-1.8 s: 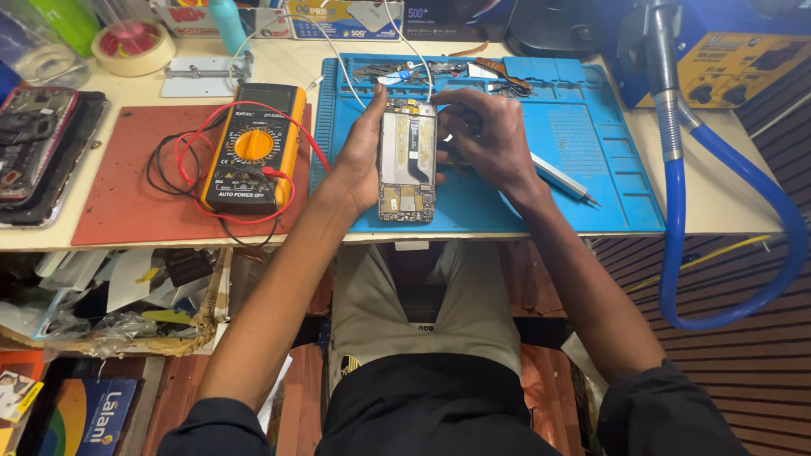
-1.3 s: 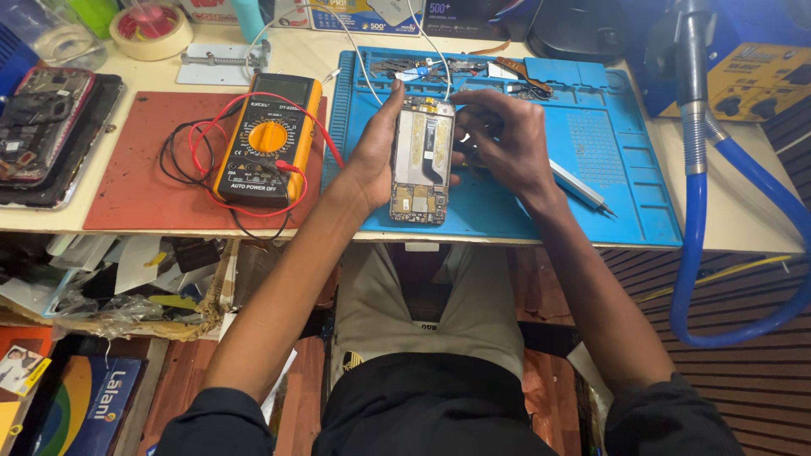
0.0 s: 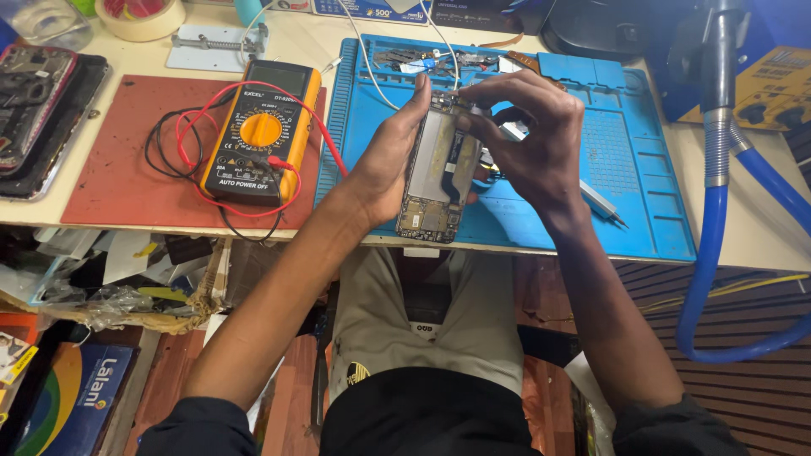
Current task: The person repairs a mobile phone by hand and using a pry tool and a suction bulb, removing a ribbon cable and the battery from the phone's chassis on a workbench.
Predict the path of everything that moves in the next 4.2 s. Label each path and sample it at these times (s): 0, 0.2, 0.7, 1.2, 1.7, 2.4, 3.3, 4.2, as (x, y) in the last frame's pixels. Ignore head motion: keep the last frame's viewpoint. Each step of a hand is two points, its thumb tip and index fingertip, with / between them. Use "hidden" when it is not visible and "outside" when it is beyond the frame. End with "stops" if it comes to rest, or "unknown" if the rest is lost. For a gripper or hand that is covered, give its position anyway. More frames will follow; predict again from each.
opened phone chassis: (440, 170) (439, 168) (443, 170) (415, 151) (413, 163) (428, 181) (426, 174) (428, 186)
silver pen-shaped screwdriver: (587, 194) (587, 194) (587, 194) (587, 194) (589, 162) hidden hidden (575, 176)
dark metal tweezers: hidden hidden hidden (504, 114) (504, 114) (512, 123) (591, 54) (471, 107)
left hand: (416, 75)/(482, 119) (414, 77)/(476, 121) (424, 81)/(482, 109) (399, 45)/(453, 76) (434, 115)/(445, 86) (457, 145)/(470, 123) (454, 134)/(458, 111) (458, 140)/(467, 112)
right hand: (459, 119)/(460, 92) (458, 119)/(463, 92) (465, 121)/(470, 99) (539, 98)/(524, 74) (571, 159)/(579, 129) (531, 122)/(526, 105) (543, 74)/(544, 47) (446, 128)/(456, 116)

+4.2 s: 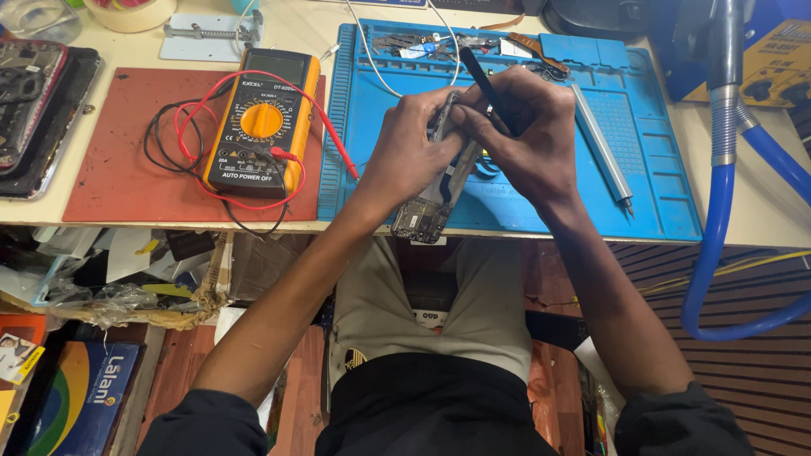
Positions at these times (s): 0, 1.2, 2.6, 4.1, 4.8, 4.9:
dark metal tweezers: (488, 89) (506, 70) (571, 56) (549, 69) stops
left hand: (469, 126)/(477, 97) (464, 110)/(474, 96) (461, 118)/(466, 96) stops
right hand: (457, 114)/(467, 101) (480, 110)/(485, 100) (547, 48)/(523, 44) (510, 87)/(515, 72) (517, 87)/(515, 71) (518, 87)/(514, 73)

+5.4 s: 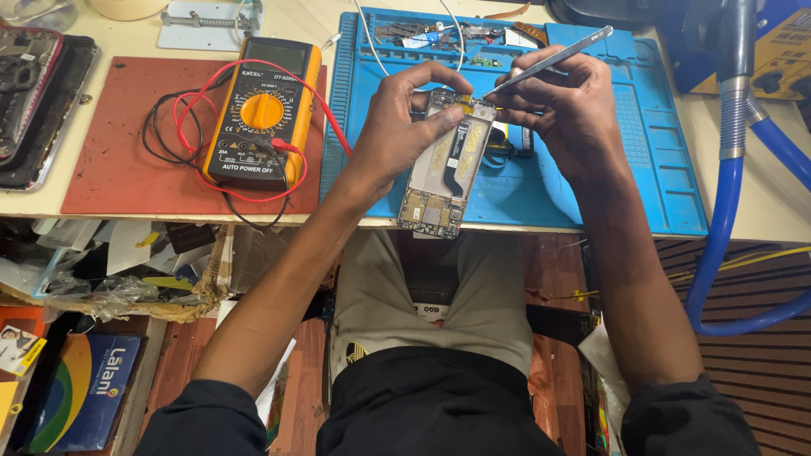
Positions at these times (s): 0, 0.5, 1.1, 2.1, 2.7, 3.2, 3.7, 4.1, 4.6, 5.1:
dark metal tweezers: (546, 62) (542, 65) (553, 59) (541, 67) (543, 65) (552, 72) (538, 129) (539, 151) stops
left hand: (461, 114)/(468, 91) (464, 115)/(472, 94) (461, 113)/(468, 92) (461, 116)/(470, 96) (461, 109)/(471, 82) (455, 109)/(465, 84) (455, 107)/(458, 89) (458, 106)/(456, 84) (462, 113)/(443, 70) (455, 113)/(439, 78)
right hand: (520, 78)/(520, 65) (518, 86)/(516, 69) (521, 79)/(523, 61) (520, 85)/(522, 69) (520, 83)/(522, 66) (538, 108)/(540, 63) (550, 146)/(551, 115) (502, 95)/(500, 71) (472, 100)/(473, 90) (485, 86)/(486, 75)

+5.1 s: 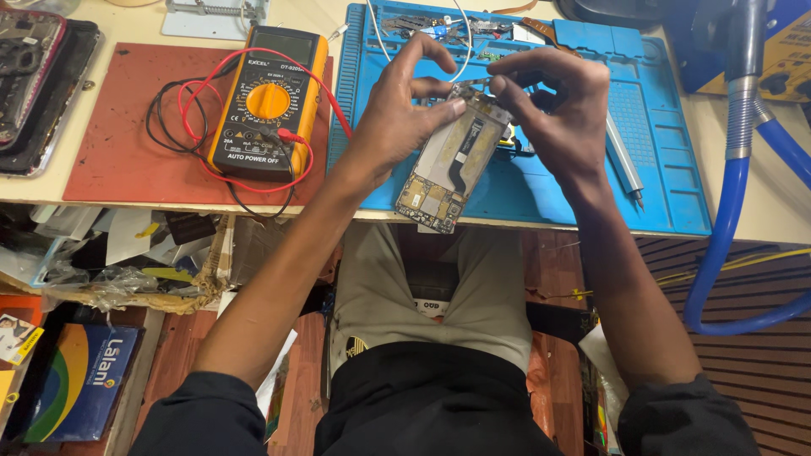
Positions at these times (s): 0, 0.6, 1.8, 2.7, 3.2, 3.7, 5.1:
opened phone chassis: (452, 158) (447, 153) (451, 157) (455, 162) (444, 151) (419, 136) (415, 136)
small circuit board with thin cable: (476, 84) (483, 78) (477, 92) (479, 99) (486, 85) (498, 72) (479, 81)
left hand: (462, 108)/(447, 72) (467, 86)/(469, 69) (463, 94)/(463, 81) (463, 102)/(466, 89) (456, 89)/(448, 73) (427, 84)/(420, 63) (425, 83)/(419, 61)
right hand: (493, 81)/(495, 69) (501, 73)/(500, 63) (486, 91)/(487, 83) (494, 100)/(491, 93) (502, 85)/(497, 65) (504, 72)/(516, 52) (497, 77)/(530, 58)

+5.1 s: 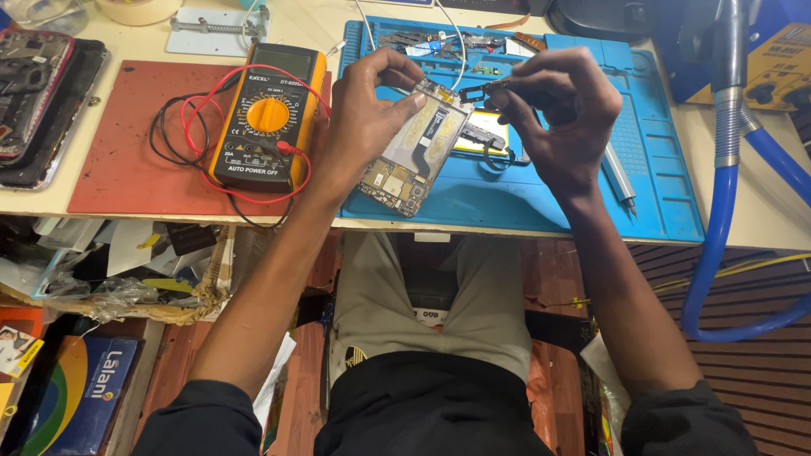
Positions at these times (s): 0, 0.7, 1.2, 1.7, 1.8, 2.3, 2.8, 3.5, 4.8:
opened phone chassis: (414, 147) (407, 144) (428, 160) (443, 132) (445, 120) (404, 103) (397, 96) (420, 112) (421, 118)
small circuit board with thin cable: (476, 94) (492, 103) (495, 110) hidden hidden hidden (472, 126) (491, 115) (520, 85)
left hand: (425, 96)/(418, 75) (417, 95)/(416, 71) (450, 121)/(442, 58) (417, 41)/(400, 30) (404, 38)/(382, 16) (416, 90)/(411, 56) (413, 88)/(414, 51) (444, 111)/(453, 75) (454, 101)/(457, 86)
right hand: (494, 90)/(525, 72) (504, 104)/(517, 92) (496, 102)/(493, 85) (495, 106)/(492, 81) (505, 97)/(502, 74) (476, 113)/(475, 97) (480, 123)/(481, 119) (506, 104)/(505, 107) (520, 85)/(524, 76)

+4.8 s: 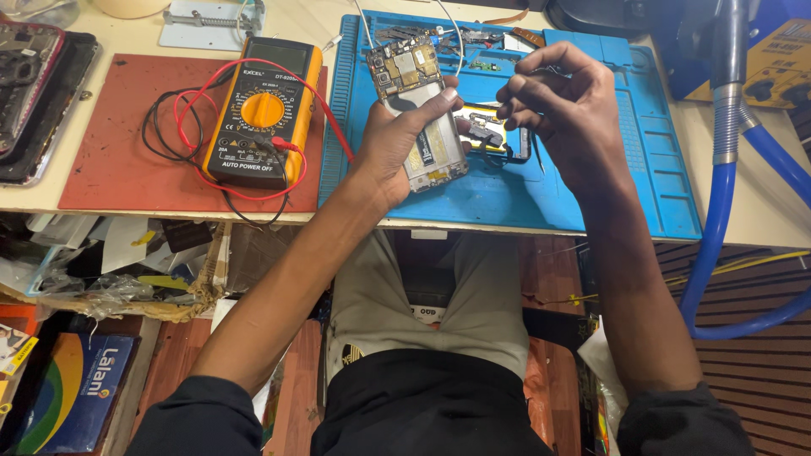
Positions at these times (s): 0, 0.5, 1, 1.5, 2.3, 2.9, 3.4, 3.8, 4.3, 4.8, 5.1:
opened phone chassis: (417, 114) (416, 114) (422, 117) (438, 130) (424, 123) (424, 120) (423, 109) (424, 109) (431, 89) (466, 173) (455, 176)
small circuit board with thin cable: (517, 80) (489, 112) hidden hidden (496, 92) (524, 85) hidden hidden hidden hidden hidden
left hand: (450, 97)/(454, 81) (449, 92)/(451, 86) (461, 102)/(462, 90) (454, 95)/(464, 98) (438, 88)/(449, 86) (423, 75)/(442, 80) (435, 103)/(431, 67) (436, 102)/(433, 65) (372, 38)/(422, 33) (465, 89)/(519, 136) (479, 132)/(502, 135)
right hand: (517, 79)/(521, 71) (490, 113)/(482, 109) (467, 113)/(472, 94) (479, 104)/(480, 91) (506, 94)/(499, 83) (549, 60)/(547, 42) (503, 85)/(515, 67) (501, 97)/(499, 85) (503, 99)/(476, 96) (519, 129)/(497, 121) (488, 112)/(482, 91)

